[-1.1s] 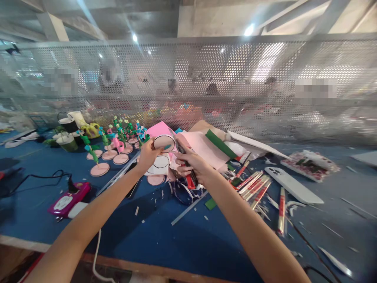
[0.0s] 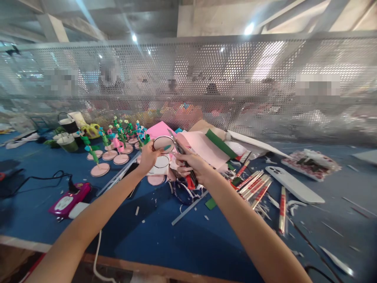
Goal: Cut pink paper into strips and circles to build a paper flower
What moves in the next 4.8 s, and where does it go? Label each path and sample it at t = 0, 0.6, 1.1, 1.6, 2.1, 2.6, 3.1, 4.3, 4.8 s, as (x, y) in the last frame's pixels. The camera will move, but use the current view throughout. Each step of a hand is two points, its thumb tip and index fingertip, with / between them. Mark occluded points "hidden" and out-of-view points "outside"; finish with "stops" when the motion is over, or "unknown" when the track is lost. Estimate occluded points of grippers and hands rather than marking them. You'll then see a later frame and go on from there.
round paper disc with black outline: (164, 145) (167, 147) (166, 148) (165, 148) (165, 149) (168, 151) (169, 154) (169, 147) (173, 148)
red-handled scissors: (185, 162) (186, 162) (184, 161) (184, 162) (184, 162) (184, 161) (183, 162) (189, 157) (190, 155)
right hand: (173, 155)/(171, 142) (173, 155)/(168, 144) (172, 156)/(168, 148) (173, 157)/(172, 143) (170, 158)/(171, 143) (171, 158)/(169, 147) (170, 159)/(170, 145) (177, 150)/(179, 138) (179, 147)/(187, 134)

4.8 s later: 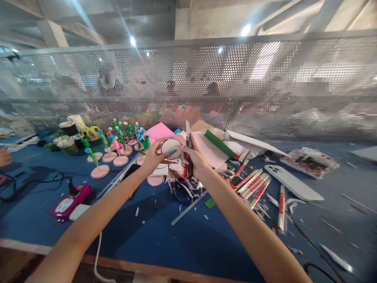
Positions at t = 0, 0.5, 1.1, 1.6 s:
round paper disc with black outline: (171, 149) (163, 143) (165, 145) (164, 146)
red-handled scissors: (189, 155) (183, 160) stops
left hand: (173, 153)/(169, 140) (163, 146)/(159, 139) (164, 151)/(161, 142) (163, 151)/(162, 143)
right hand: (178, 148)/(185, 135) (169, 156)/(175, 138) (174, 156)/(168, 147) (172, 158)/(172, 141)

